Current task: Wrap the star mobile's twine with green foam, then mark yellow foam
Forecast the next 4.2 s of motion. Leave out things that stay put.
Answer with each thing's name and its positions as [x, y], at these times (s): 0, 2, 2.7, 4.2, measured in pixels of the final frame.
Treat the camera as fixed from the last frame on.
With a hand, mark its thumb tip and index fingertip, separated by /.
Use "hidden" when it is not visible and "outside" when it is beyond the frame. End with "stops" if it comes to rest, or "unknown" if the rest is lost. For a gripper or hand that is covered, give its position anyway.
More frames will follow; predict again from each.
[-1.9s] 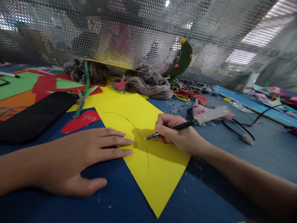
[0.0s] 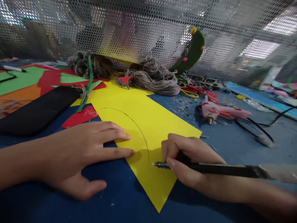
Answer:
black pen with translucent cap: [227, 170] [202, 127] [177, 128] hidden
yellow foam sheet with a drawn curve: [146, 138] [146, 138] [144, 130] [166, 150]
left hand: [101, 176]/[135, 154] [118, 155]/[131, 138] [114, 154]/[112, 139] [95, 179]/[125, 168]
right hand: [166, 160]/[177, 167] [180, 116]/[184, 132] [171, 119]/[175, 111] [229, 109]/[202, 113]

